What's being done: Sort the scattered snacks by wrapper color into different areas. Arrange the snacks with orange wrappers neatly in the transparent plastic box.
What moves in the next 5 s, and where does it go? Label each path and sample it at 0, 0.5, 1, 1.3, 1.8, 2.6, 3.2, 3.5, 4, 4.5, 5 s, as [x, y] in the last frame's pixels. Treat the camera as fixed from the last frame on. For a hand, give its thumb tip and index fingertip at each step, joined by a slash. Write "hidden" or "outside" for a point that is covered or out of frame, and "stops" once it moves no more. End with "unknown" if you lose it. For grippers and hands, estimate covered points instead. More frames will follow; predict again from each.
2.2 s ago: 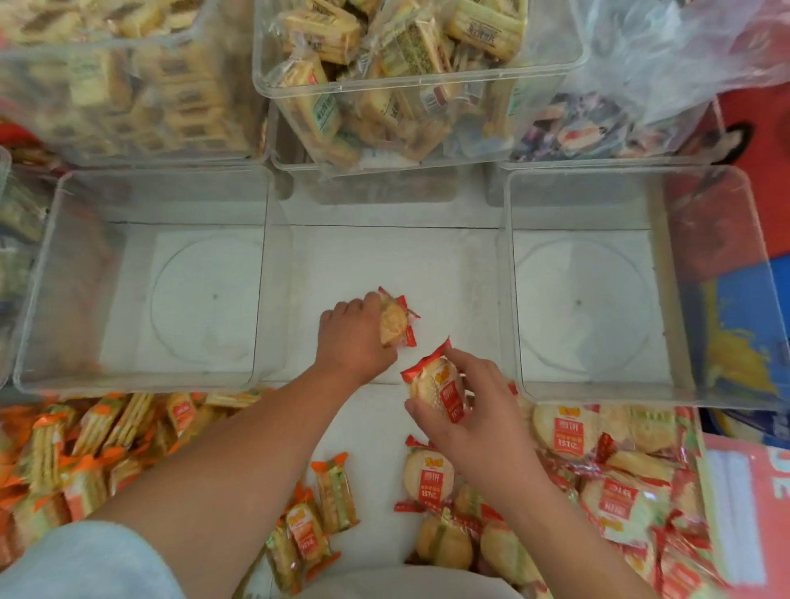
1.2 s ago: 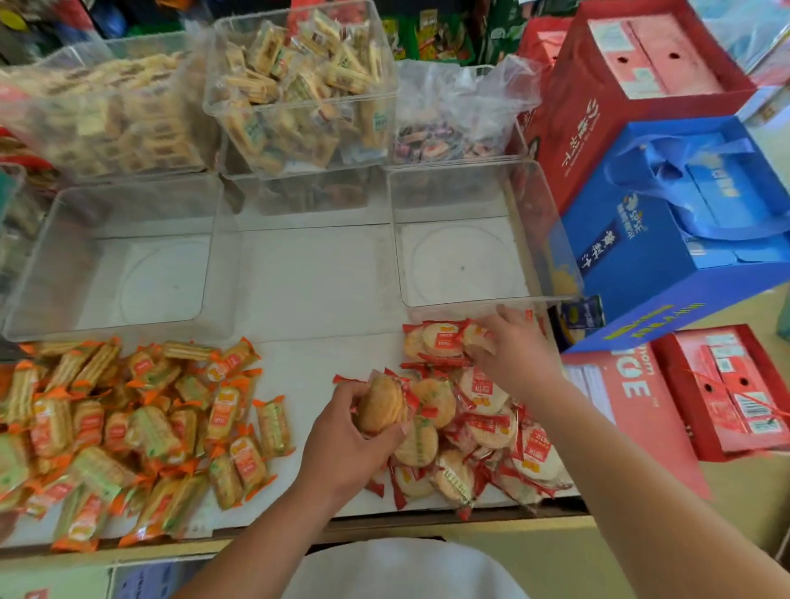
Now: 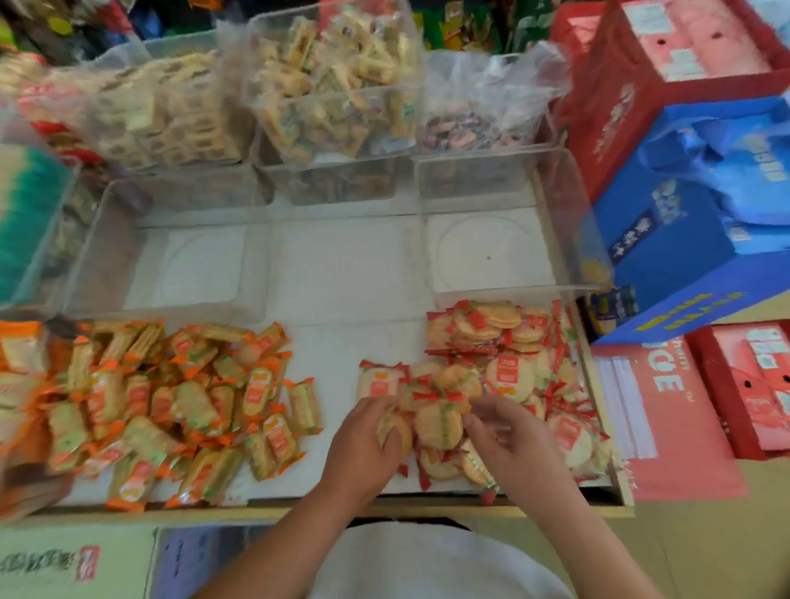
orange-wrapped biscuit pack: [304, 406] [304, 406] [300, 396] [271, 382] [187, 374] [116, 432] [168, 446] [172, 439] [179, 444] [170, 418] [147, 381]
orange-wrapped biscuit pack: [196, 409] [196, 409] [196, 409] [198, 394] [171, 387] [111, 439] [169, 452] [173, 444] [180, 448] [170, 422] [146, 390]
orange-wrapped biscuit pack: hidden hidden hidden hidden hidden hidden [136, 437] [144, 438] [129, 445] [78, 422] [90, 412]
left hand: [396, 429]/[398, 398] [259, 483]/[253, 455] [167, 423]/[167, 412] [205, 399]/[175, 385] [143, 388]/[160, 368] [94, 455]/[80, 437] [157, 439]/[133, 448] [160, 449]/[140, 453] [152, 460]/[120, 461] [97, 442]/[81, 405] [106, 414]/[104, 365]
right hand: [467, 418]/[465, 403] [302, 457]/[313, 436] [285, 405]/[301, 397] [268, 375]/[273, 370] [173, 372]/[182, 356] [84, 448]/[126, 416] [147, 443]/[178, 419] [152, 437]/[185, 417] [161, 442]/[194, 422] [151, 422]/[185, 398] [132, 391]/[151, 349]

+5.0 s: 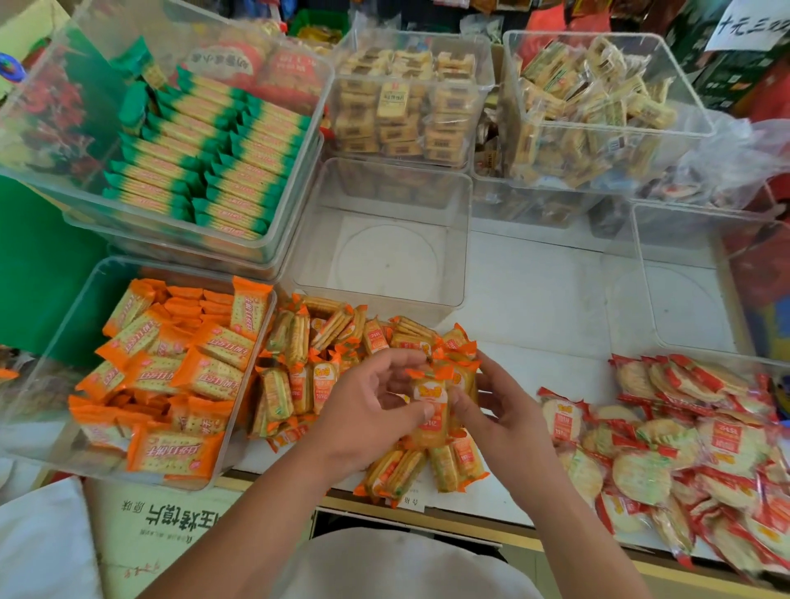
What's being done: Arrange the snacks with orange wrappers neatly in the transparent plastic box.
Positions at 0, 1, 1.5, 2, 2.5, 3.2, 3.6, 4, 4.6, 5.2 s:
orange-wrapped biscuit pack: [460, 383] [448, 212] [431, 202] [438, 203] [442, 210] stops
orange-wrapped biscuit pack: [448, 390] [446, 225] [431, 215] [438, 215] [442, 223] stops
orange-wrapped biscuit pack: [428, 405] [443, 243] [431, 230] [436, 229] [442, 236] stops
orange-wrapped biscuit pack: [450, 394] [450, 394] [450, 394] [450, 394] [450, 394] [450, 394] [454, 385] [468, 388] [439, 416] [504, 410]
orange-wrapped biscuit pack: hidden hidden hidden hidden hidden [398, 375] [398, 375] [399, 385] [429, 433] [504, 422]
left hand: [431, 409]/[427, 358] [448, 254]/[420, 201] [415, 238]/[397, 211] [439, 239]/[433, 228] [438, 231]/[438, 216] [410, 256]/[411, 249] [401, 383]/[388, 385] [409, 398]/[387, 381] [435, 425]/[417, 386] [428, 421]/[413, 425]
right hand: [451, 391]/[462, 350] [445, 238]/[450, 195] [425, 232]/[429, 198] [442, 215]/[447, 192] [456, 214]/[460, 200] [461, 290]/[463, 284] [449, 389]/[468, 394] [462, 393]/[486, 380] [442, 416]/[441, 399] [506, 407]/[508, 391]

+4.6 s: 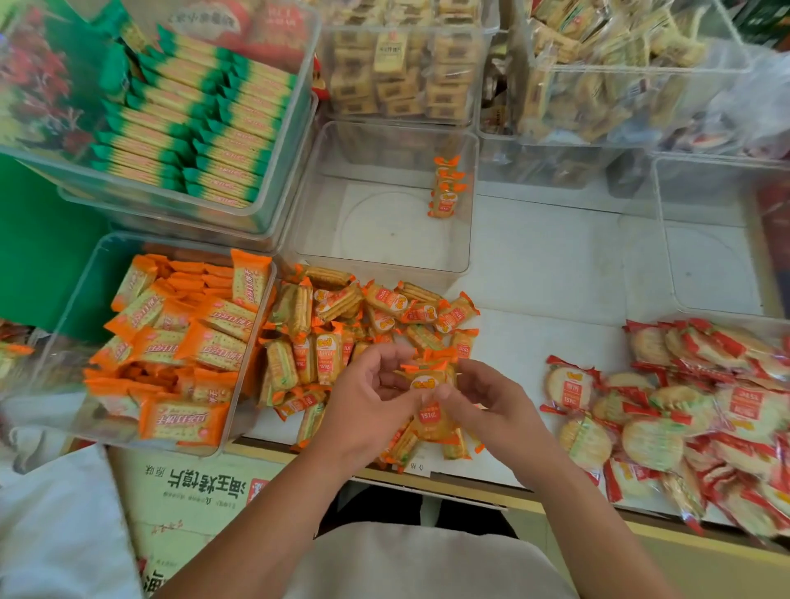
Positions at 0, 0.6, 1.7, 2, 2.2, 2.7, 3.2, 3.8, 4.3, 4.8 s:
orange-wrapped biscuit pack: [439, 385] [517, 380] [473, 318] [440, 276] [431, 249] [439, 181] [436, 175] [445, 204] stops
orange-wrapped biscuit pack: [427, 401] [505, 390] [465, 328] [437, 285] [430, 261] [434, 195] [436, 188] [445, 217] stops
orange-wrapped biscuit pack: [422, 379] [423, 377] [449, 338] [432, 297] [429, 275] [428, 211] [435, 203] [444, 231] stops
left hand: [433, 394]/[414, 355] [431, 390]/[417, 395] [451, 337]/[460, 324] [433, 304]/[444, 272] [431, 274]/[435, 236] [442, 217]/[433, 178] [448, 204]/[436, 182] [448, 238]/[445, 209] [449, 235]/[444, 220] [450, 235]/[444, 218]
right hand: [440, 385]/[440, 367] [507, 375]/[510, 359] [470, 315]/[464, 298] [443, 281]/[426, 293] [424, 261]/[427, 241] [442, 179]/[422, 176] [436, 196]/[452, 151] [479, 201]/[483, 177] [472, 203]/[473, 183] [473, 210]/[470, 190]

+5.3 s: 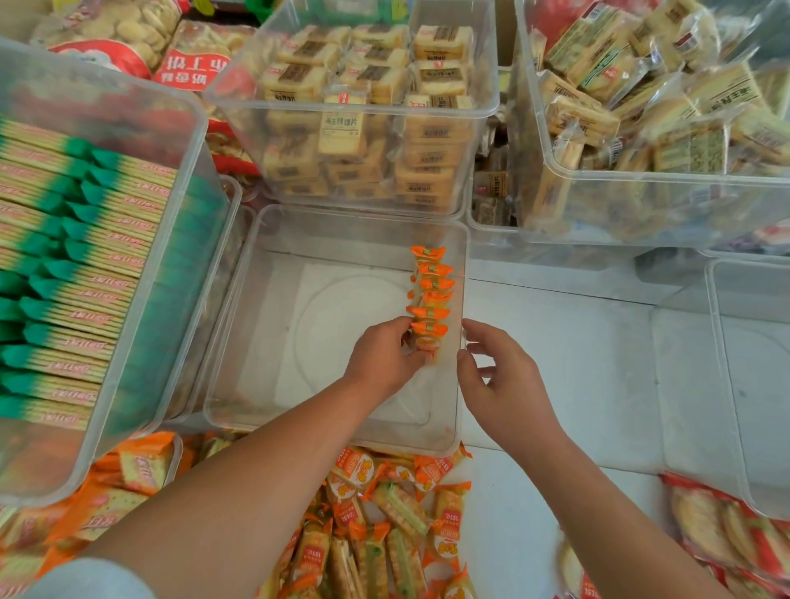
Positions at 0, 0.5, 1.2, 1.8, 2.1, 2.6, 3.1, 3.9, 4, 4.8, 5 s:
orange-wrapped biscuit pack: outside outside outside outside outside outside outside outside outside [414, 559] [416, 524]
orange-wrapped biscuit pack: outside outside outside outside outside outside outside outside outside [398, 567] [402, 528]
orange-wrapped biscuit pack: outside outside outside hidden hidden hidden outside outside outside outside [377, 567]
left hand: [432, 353]/[425, 336] [406, 364]/[387, 330] outside outside outside outside outside outside outside outside [395, 584]/[426, 557]
right hand: [464, 353]/[461, 319] [475, 387]/[476, 351] outside outside outside outside outside outside outside [409, 581]/[405, 518] [407, 557]/[422, 457]

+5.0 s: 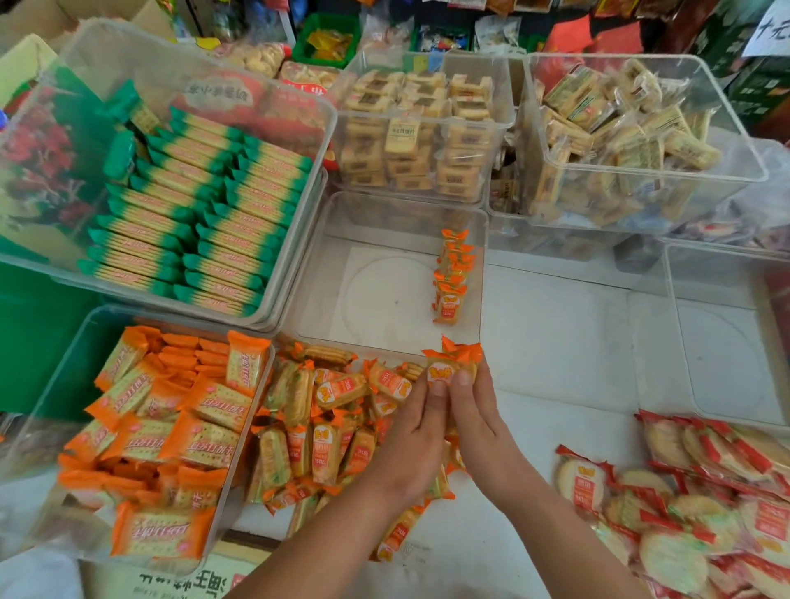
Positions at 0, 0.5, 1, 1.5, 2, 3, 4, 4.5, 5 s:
orange-wrapped biscuit pack: [462, 364] [451, 291] [447, 297] [449, 306] [451, 309] [448, 318] stops
orange-wrapped biscuit pack: [452, 369] [451, 299] [447, 308] [449, 316] [450, 323] [444, 332] stops
orange-wrapped biscuit pack: [441, 377] [453, 306] [448, 318] [448, 324] [448, 337] [442, 345] stops
orange-wrapped biscuit pack: [466, 441] [466, 441] [466, 441] [466, 441] [466, 441] [486, 453] [441, 346] [439, 352] [439, 352]
orange-wrapped biscuit pack: hidden [392, 386] [392, 386] [392, 386] [392, 386] hidden [374, 387] [390, 421] [453, 405]
orange-wrapped biscuit pack: hidden hidden hidden hidden hidden hidden hidden [336, 381] [337, 419]
left hand: [453, 380]/[474, 362] [456, 327]/[445, 288] [420, 329]/[417, 295] [445, 346]/[441, 333] [439, 344]/[431, 321] [381, 404]/[395, 374] [386, 401]/[369, 392] [408, 427]/[385, 425] [357, 369]/[344, 359]
right hand: [460, 369]/[462, 339] [456, 303]/[463, 261] [441, 337]/[438, 291] [451, 326]/[455, 292] [491, 372]/[494, 356] [482, 463]/[497, 446] [437, 339]/[443, 333] [392, 394]/[404, 393] [434, 412]/[436, 400]

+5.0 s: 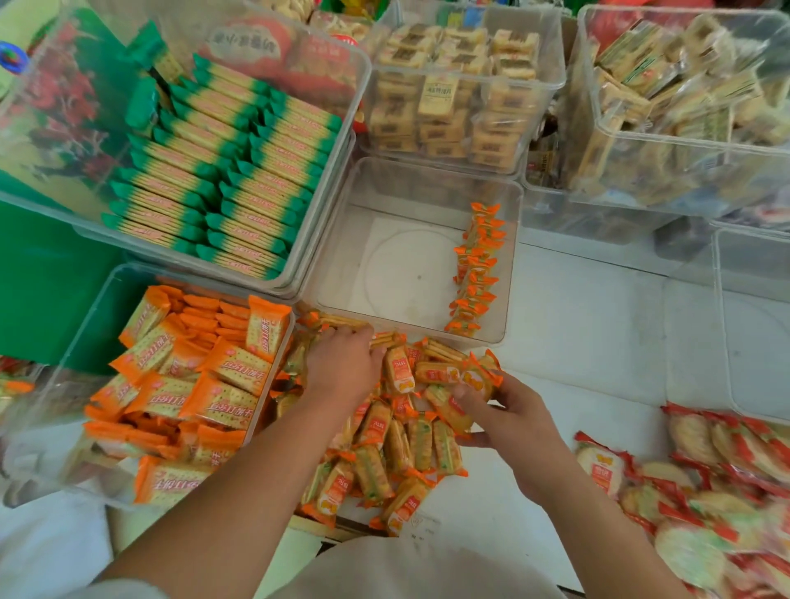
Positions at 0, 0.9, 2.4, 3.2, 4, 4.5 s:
orange-wrapped biscuit pack: [476, 383] [412, 440] [502, 473] [529, 419] [459, 298] [445, 222]
orange-wrapped biscuit pack: [358, 389] [362, 496] [500, 501] [525, 443] [450, 302] [443, 222]
orange-wrapped biscuit pack: hidden hidden [423, 477] [454, 457] [447, 318] [444, 244]
left hand: [377, 341]/[364, 331] [365, 489]/[343, 412] [440, 486]/[406, 480] [453, 460]/[453, 429] [461, 324]/[471, 285] [449, 261]/[429, 210]
right hand: [457, 389]/[459, 377] [419, 460]/[407, 426] [499, 478]/[509, 424] [521, 413]/[523, 378] [471, 302]/[460, 280] [453, 252]/[453, 199]

